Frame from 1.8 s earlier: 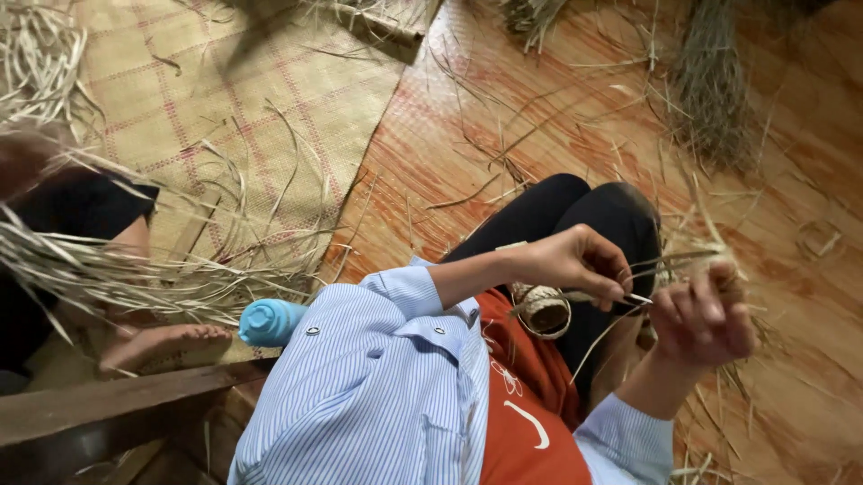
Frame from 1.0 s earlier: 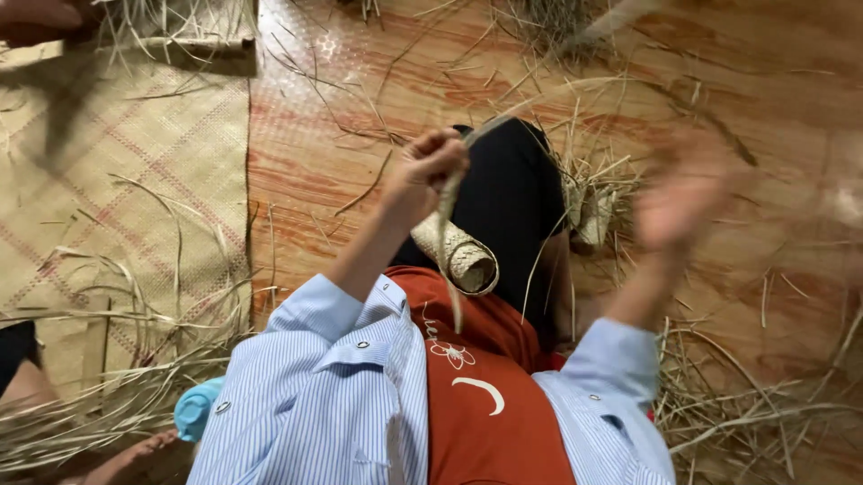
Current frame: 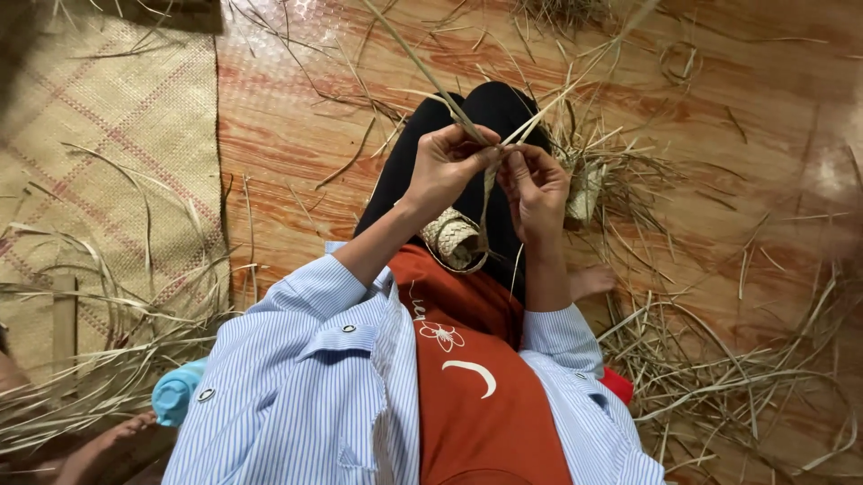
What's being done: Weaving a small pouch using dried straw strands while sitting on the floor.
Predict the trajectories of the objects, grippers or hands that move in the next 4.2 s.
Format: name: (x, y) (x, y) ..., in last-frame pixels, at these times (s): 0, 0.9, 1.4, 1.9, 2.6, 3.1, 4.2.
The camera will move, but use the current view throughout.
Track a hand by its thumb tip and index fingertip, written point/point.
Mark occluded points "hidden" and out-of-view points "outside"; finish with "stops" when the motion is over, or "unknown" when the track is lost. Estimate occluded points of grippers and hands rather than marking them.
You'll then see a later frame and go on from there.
narrow straw braid with loose strands: (494, 159) (493, 162) (489, 168) (491, 167) (489, 174) (487, 178) (474, 174)
left hand: (502, 154)/(499, 137) (501, 154)/(497, 141) (501, 151)/(490, 124) (498, 156)/(494, 140) (495, 171)/(493, 155) (494, 173)/(490, 159) (486, 161)/(483, 153)
right hand: (516, 151)/(512, 152) (503, 156)/(494, 162) (494, 164)/(490, 169) (496, 160)/(495, 165) (489, 164)/(487, 166) (495, 166)/(495, 175) (658, 161)/(647, 154)

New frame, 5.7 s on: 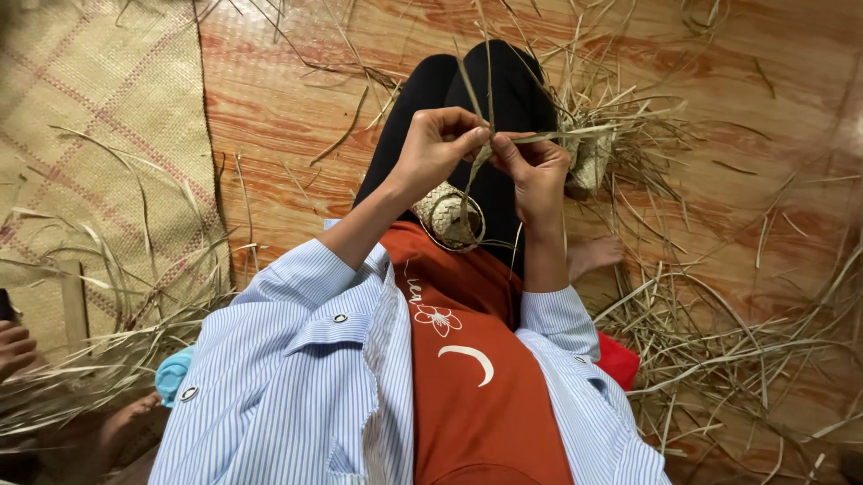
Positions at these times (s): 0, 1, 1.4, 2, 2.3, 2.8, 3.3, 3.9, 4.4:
narrow straw braid with loose strands: (485, 148) (497, 145) (493, 149) (497, 149) stops
left hand: (488, 131)/(487, 130) (506, 151)/(507, 134) (496, 142)/(489, 147) (510, 142)/(510, 137) (510, 146)/(502, 139) (508, 144)/(506, 129) (507, 150)/(503, 137) (509, 149)/(510, 139) (506, 141)/(503, 134)
right hand: (496, 136)/(498, 140) (503, 136)/(503, 139) (497, 143)/(497, 140) (511, 144)/(511, 143) (512, 145)/(507, 142) (508, 138)/(505, 141) (506, 144)/(506, 145) (511, 142)/(525, 128) (512, 139)/(514, 140)

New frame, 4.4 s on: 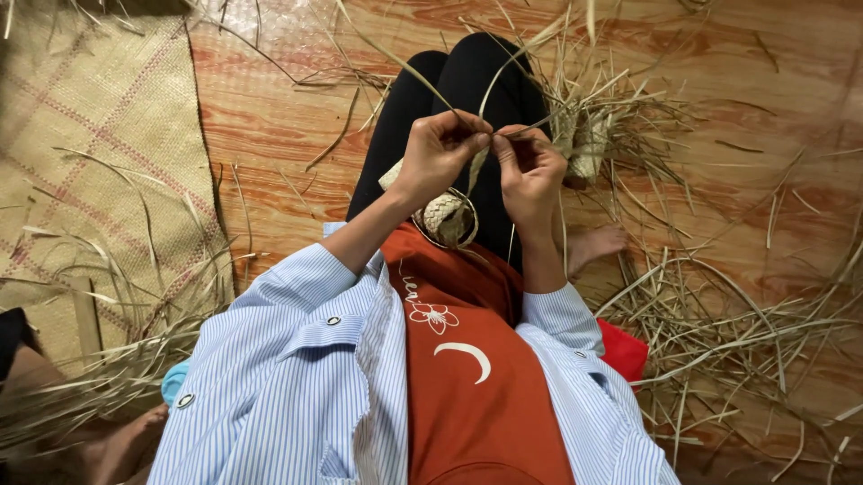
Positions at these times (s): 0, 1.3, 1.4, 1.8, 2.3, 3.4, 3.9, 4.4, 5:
narrow straw braid with loose strands: (485, 151) (496, 158) (491, 158) (485, 158) (495, 152) (467, 153) (469, 160) (478, 172) (485, 174)
left hand: (490, 138)/(487, 131) (492, 146)/(495, 140) (493, 144)/(492, 130) (494, 145)/(490, 130) (498, 146)/(500, 133) (470, 120)/(469, 117) (476, 139)/(479, 142) (486, 156)/(484, 148) (487, 153)/(482, 146)
right hand: (496, 136)/(497, 137) (498, 134)/(496, 138) (495, 137)/(494, 142) (490, 141)/(492, 143) (497, 139)/(505, 133) (526, 142)/(535, 135) (491, 144)/(492, 136) (501, 155)/(507, 142) (489, 143)/(481, 147)

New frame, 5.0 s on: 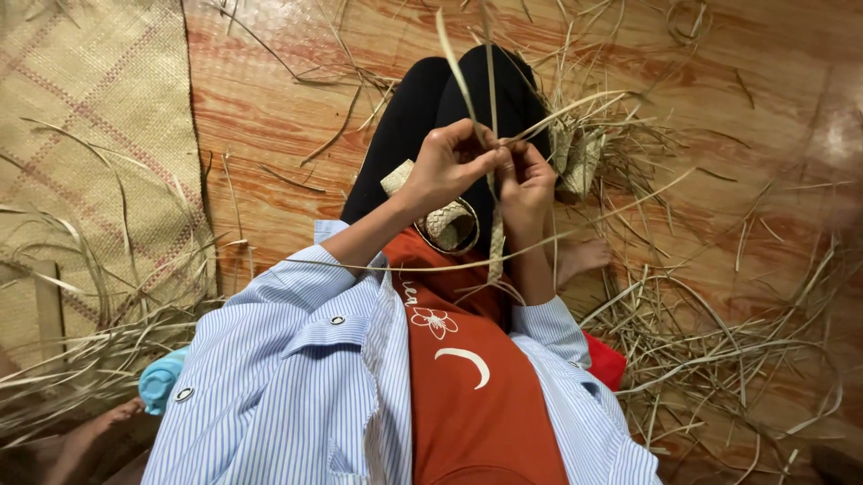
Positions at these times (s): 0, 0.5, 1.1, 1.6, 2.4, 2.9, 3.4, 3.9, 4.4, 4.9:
narrow straw braid with loose strands: (496, 178) (510, 180) (489, 169) (491, 166) (492, 169) (482, 179) (474, 180) (485, 180) stops
left hand: (501, 157)/(496, 150) (454, 100)/(460, 83) (491, 160)/(496, 153) (501, 140)/(493, 147) (499, 150)/(502, 139) (493, 156)/(483, 133) (487, 160)/(483, 155) (501, 152)/(497, 144) (502, 164)/(501, 152) (497, 153)/(493, 146)
right hand: (503, 148)/(495, 151) (521, 146)/(515, 146) (500, 147)/(497, 156) (503, 143)/(502, 144) (504, 145)/(506, 153) (489, 155)/(492, 154) (483, 160)/(485, 159) (493, 157)/(498, 157) (499, 157)/(503, 140) (497, 149)/(494, 147)

